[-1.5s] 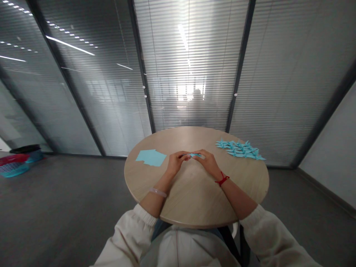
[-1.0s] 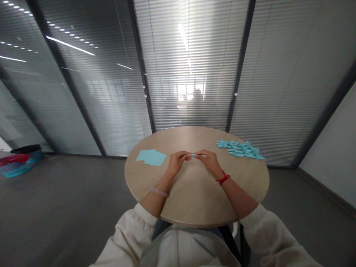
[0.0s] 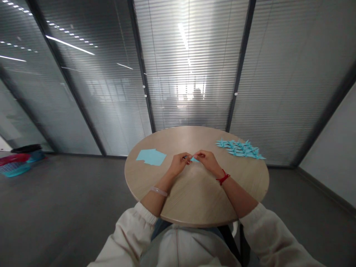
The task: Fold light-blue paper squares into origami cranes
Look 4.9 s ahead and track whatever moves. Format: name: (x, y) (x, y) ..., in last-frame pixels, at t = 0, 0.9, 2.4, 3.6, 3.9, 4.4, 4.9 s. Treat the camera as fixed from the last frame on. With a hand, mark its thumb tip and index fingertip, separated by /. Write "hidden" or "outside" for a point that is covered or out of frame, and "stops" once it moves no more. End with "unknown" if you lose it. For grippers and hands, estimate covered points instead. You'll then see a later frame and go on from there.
partly folded light-blue paper crane: (194, 159) (193, 154) stops
left hand: (193, 156)/(193, 161) (195, 159)/(191, 153) (193, 158)/(187, 158) (193, 159)/(192, 152) (193, 159)/(190, 149) (192, 160)/(192, 150) (192, 160)/(192, 152)

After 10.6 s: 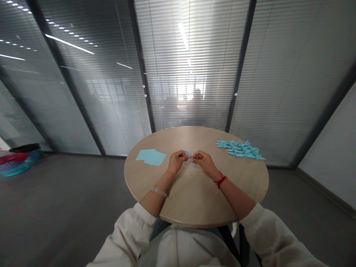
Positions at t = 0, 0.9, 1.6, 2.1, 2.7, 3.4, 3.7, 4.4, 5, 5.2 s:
partly folded light-blue paper crane: (190, 157) (191, 160) (190, 161) (189, 160) (190, 157) (189, 162) (189, 164) (191, 162) (193, 159) (193, 159)
right hand: (191, 160)/(193, 158) (189, 162)/(189, 164) (189, 164)/(188, 168) (187, 165)/(187, 169) (189, 163)/(188, 166) (192, 161)/(190, 160) (192, 164)/(189, 163) (191, 159)/(192, 158) (193, 156)/(194, 157) (193, 156)/(195, 157)

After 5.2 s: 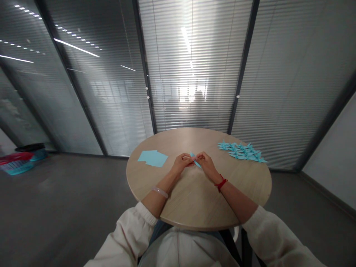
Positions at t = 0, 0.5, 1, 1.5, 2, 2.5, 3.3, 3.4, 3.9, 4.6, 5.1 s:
right hand: (195, 158)/(196, 158) (191, 161)/(192, 158) (191, 163)/(192, 167) (191, 164)/(191, 169) (191, 165)/(192, 169) (190, 166)/(190, 171) (191, 162)/(192, 166) (192, 161)/(192, 165) (192, 162)/(192, 164) (190, 164)/(192, 160) (192, 161)/(192, 165)

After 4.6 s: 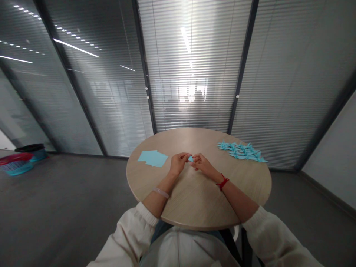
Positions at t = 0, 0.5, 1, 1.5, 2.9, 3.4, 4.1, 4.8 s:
left hand: (190, 155)/(191, 158) (192, 156)/(193, 157) (194, 157)/(196, 153) (194, 157)/(194, 154) (196, 162)/(193, 157) (193, 162)/(191, 156) (195, 165)/(193, 157) (196, 165)/(193, 156)
right hand: (190, 164)/(193, 160) (192, 161)/(192, 165) (196, 159)/(196, 163) stops

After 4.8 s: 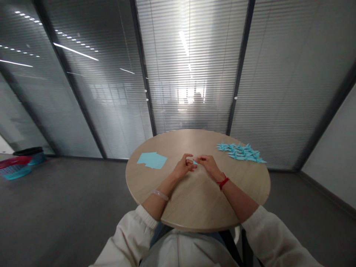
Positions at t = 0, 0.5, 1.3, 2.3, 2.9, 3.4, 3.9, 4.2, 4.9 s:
partly folded light-blue paper crane: (195, 162) (195, 160) (192, 164) (191, 166) (191, 169) (194, 161) (195, 163) (194, 165) (196, 159)
left hand: (196, 166)/(193, 158) (195, 165)/(193, 156) (192, 160)/(192, 160) (194, 163)/(194, 163) (194, 165)/(195, 165) (194, 161)/(194, 162) (195, 163)/(193, 160) (196, 163)/(194, 162) (198, 166)/(194, 152)
right hand: (194, 159)/(194, 163) (195, 158)/(193, 160) (194, 163)/(192, 163) (193, 166)/(192, 167) (193, 167)/(193, 170) (197, 158)/(196, 160) (196, 158)/(195, 159) (194, 161)/(194, 162) (198, 156)/(198, 157)

